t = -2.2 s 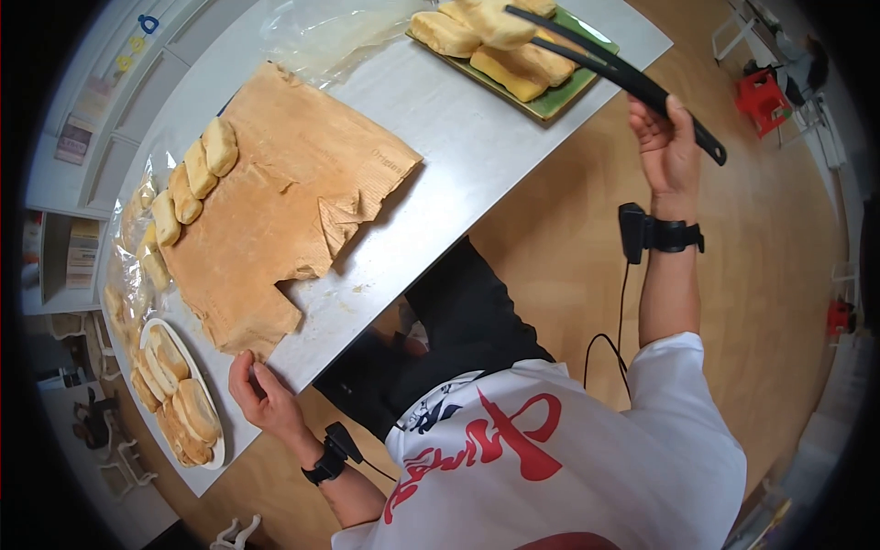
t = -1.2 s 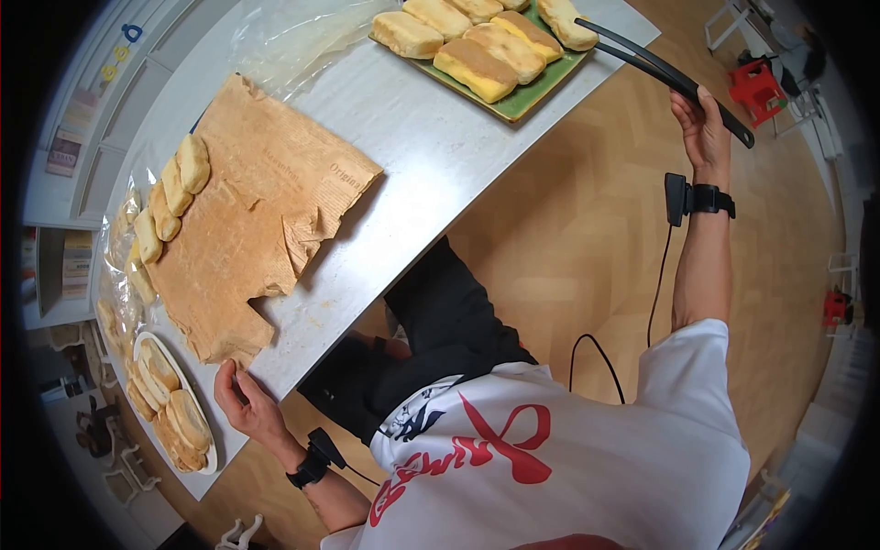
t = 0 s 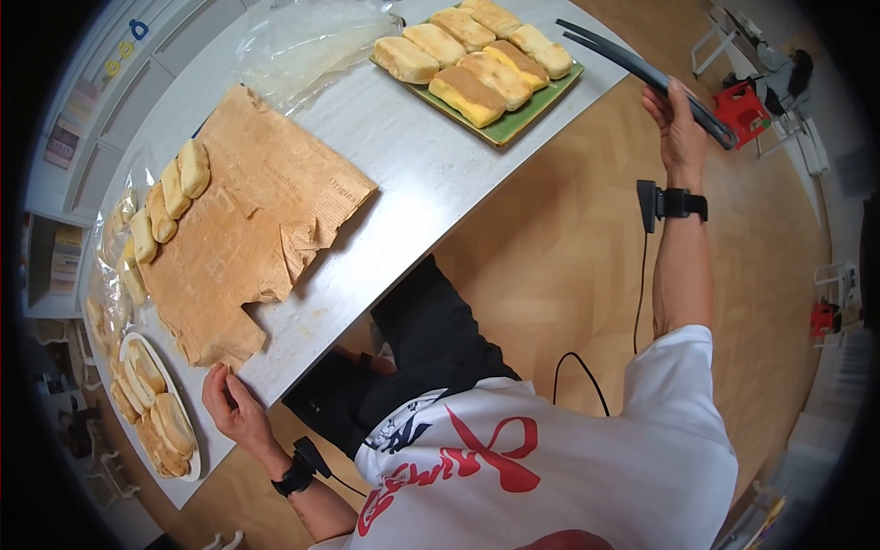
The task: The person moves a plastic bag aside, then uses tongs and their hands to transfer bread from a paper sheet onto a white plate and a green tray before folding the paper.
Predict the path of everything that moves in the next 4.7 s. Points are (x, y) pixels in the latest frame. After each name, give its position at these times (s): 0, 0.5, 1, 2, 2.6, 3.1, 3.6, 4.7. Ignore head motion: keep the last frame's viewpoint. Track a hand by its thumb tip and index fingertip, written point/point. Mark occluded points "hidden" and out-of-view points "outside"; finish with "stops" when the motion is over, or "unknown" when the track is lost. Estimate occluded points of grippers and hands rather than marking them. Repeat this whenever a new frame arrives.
black tongs: (649, 76) (617, 74) (615, 79) (475, 137) (489, 138) (499, 142) (504, 147) (266, 118)
left hand: (228, 378)/(222, 368) (227, 380)/(222, 371) (228, 382)/(224, 374) (228, 386)/(224, 377) (226, 389)/(222, 378) (228, 387)/(224, 377) (228, 386)/(224, 377) (219, 397)/(216, 393)
right hand: (674, 83)/(664, 77) (640, 80)/(633, 74) (638, 88)/(632, 81) (506, 158)/(504, 143) (524, 154)/(519, 141) (530, 160)/(525, 147) (537, 164)/(531, 151) (278, 92)/(284, 102)

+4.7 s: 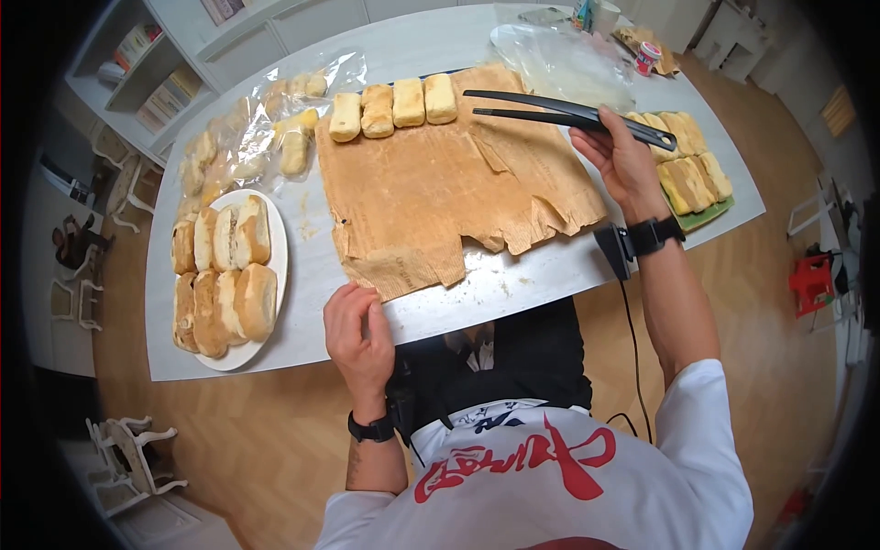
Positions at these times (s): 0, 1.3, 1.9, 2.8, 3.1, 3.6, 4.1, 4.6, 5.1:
black tongs: (575, 115) (555, 121) (535, 127) (577, 145) (603, 160) (729, 201) (741, 211) stops
pale oblong bread roll: (440, 99) (440, 99) (441, 100) (455, 98) (473, 105) (655, 125) (681, 145) (673, 151) (673, 152)
right hand: (603, 109)/(590, 115) (579, 114)/(567, 122) (547, 119)/(540, 125) (607, 145)/(594, 143) (640, 167)/(625, 161) (759, 225)/(747, 215) (766, 230)/(755, 224) stops

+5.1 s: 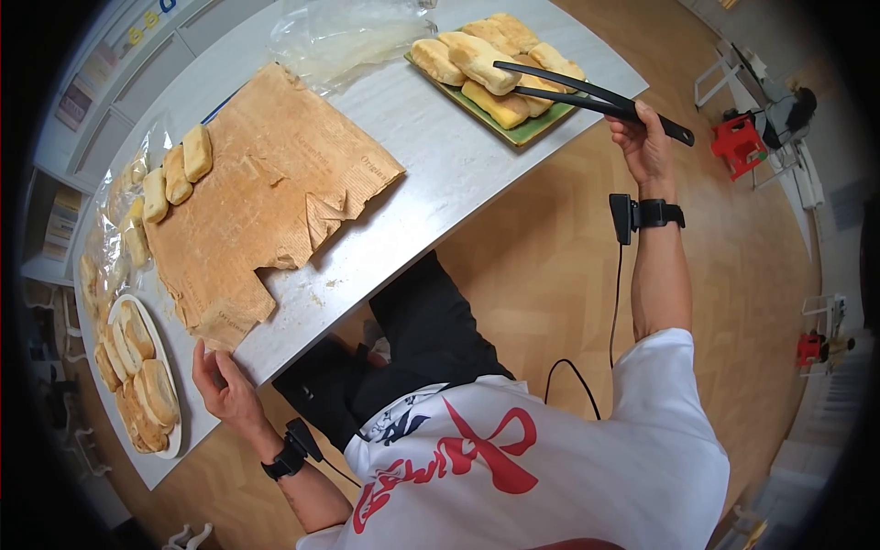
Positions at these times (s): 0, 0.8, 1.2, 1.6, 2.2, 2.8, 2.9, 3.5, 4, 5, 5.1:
black tongs: (598, 99) (608, 100) (619, 95) (592, 88) (566, 88) (578, 93) (574, 95) (296, 141) (261, 124) (286, 117) (308, 109)
pale rectangular bread roll: (197, 153) (197, 153) (197, 153) (197, 153) (197, 153) (197, 153) (197, 153) (197, 153) (197, 153) (210, 130) (221, 119)
left hand: (219, 355)/(200, 341) (218, 355)/(203, 342) (219, 356)/(206, 342) (218, 356)/(211, 345) (219, 357)/(214, 346) (220, 356)/(215, 346) (221, 358)/(216, 348) (215, 364)/(209, 357) stops
right hand: (640, 102)/(623, 105) (651, 106)/(636, 106) (658, 96)/(644, 98) (629, 96)/(621, 90) (596, 98)/(591, 89) (621, 115)/(610, 104) (623, 122)/(607, 109) (334, 117)/(329, 120) (271, 105)/(275, 114) (311, 102)/(310, 108) (341, 94)/(337, 100)

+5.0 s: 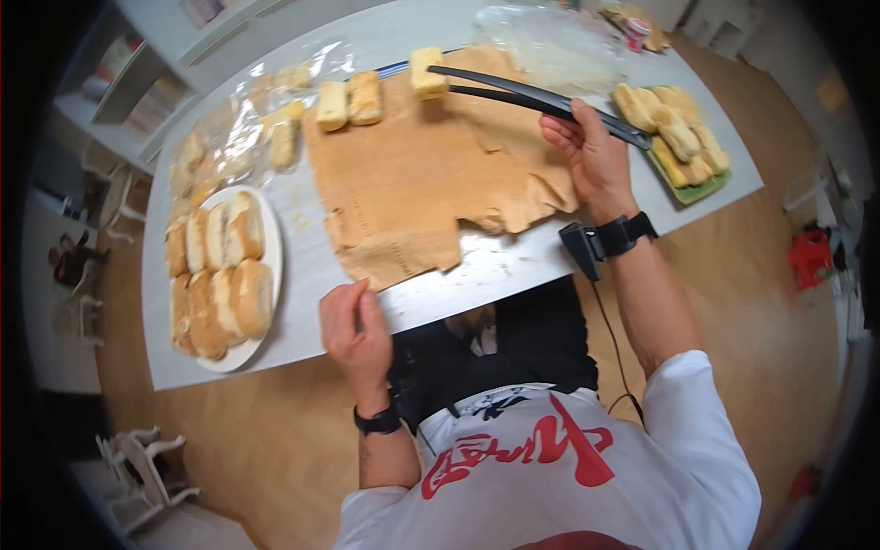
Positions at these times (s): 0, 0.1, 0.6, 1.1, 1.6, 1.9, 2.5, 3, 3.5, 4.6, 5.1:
black tongs: (542, 102) (567, 107) (711, 153) (765, 198) (756, 189) (752, 179) (760, 165) (761, 177) (738, 179) (754, 177) (734, 182)
pale rectangular bread roll: (428, 73) (449, 69) (628, 71) (717, 130) (701, 132) (692, 128) (693, 131) (698, 133) (689, 130) (693, 132) (687, 129)
left hand: (364, 298)/(361, 287) (365, 297)/(362, 286) (365, 293)/(364, 280) (376, 285)/(373, 276) (378, 283)/(372, 274) (380, 282)/(374, 274) (378, 282)/(373, 273) (377, 287)/(375, 276) stops
right hand: (576, 103)/(562, 106) (605, 111)/(590, 112) (742, 179)/(728, 170) (784, 219)/(774, 212) (779, 205)/(768, 199) (777, 194)/(766, 186) (787, 170)/(776, 169) (784, 185)/(775, 182) (759, 195)/(748, 191) (775, 191)/(768, 185) (752, 196)/(744, 190)

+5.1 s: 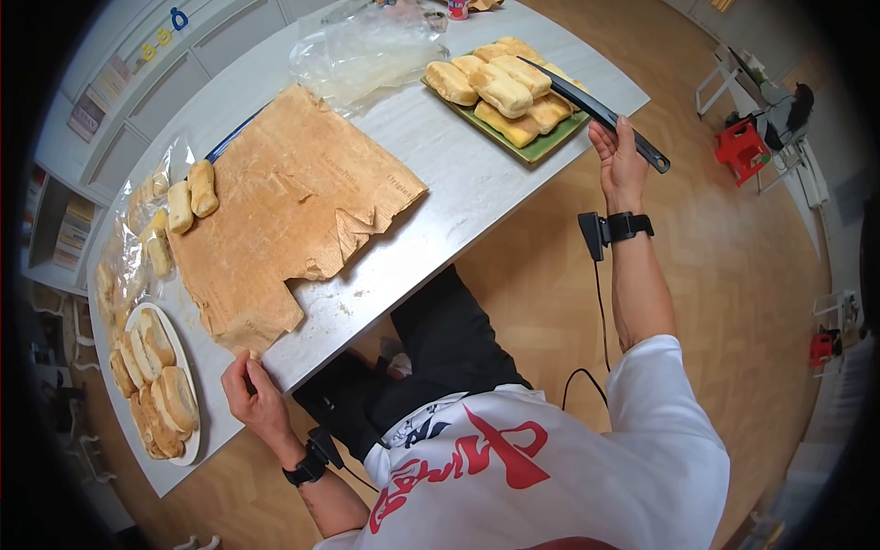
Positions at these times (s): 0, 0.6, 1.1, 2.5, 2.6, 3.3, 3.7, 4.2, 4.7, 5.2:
black tongs: (597, 111) (593, 114) (592, 115) (593, 119) (595, 117) (618, 110) (630, 116) (613, 111) (405, 129) (268, 166)
right hand: (624, 119)/(615, 115) (621, 125)/(611, 125) (622, 128)/(609, 127) (626, 130)/(612, 130) (628, 125)/(614, 126) (653, 112)/(642, 114) (661, 127)/(651, 124) (646, 124)/(633, 121) (465, 129)/(452, 126) (275, 152)/(278, 158)

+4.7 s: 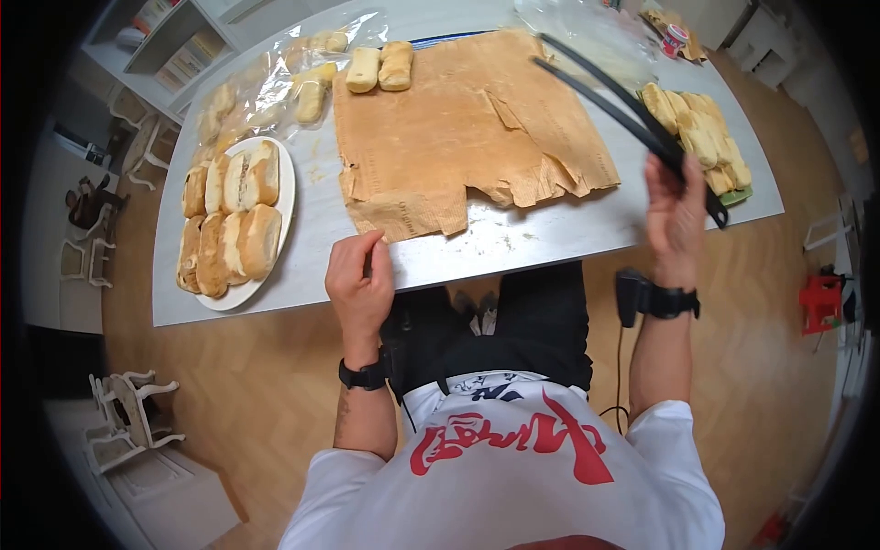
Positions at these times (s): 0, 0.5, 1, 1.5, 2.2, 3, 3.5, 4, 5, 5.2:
black tongs: (643, 126) (505, 81) (473, 81) (516, 85) (541, 108) (660, 141) (789, 222) (783, 210) stops
golden-brown bread roll: (396, 66) (396, 66) (393, 65) (415, 66) (450, 84) (554, 60) (751, 138) (739, 142) (731, 144) (732, 145)
right hand: (690, 157)/(677, 147) (525, 73)/(516, 80) (491, 72)/(483, 79) (554, 83)/(545, 87) (578, 108)/(572, 107) (711, 177)/(697, 165) (806, 252)/(800, 242) (803, 234)/(797, 225) stops

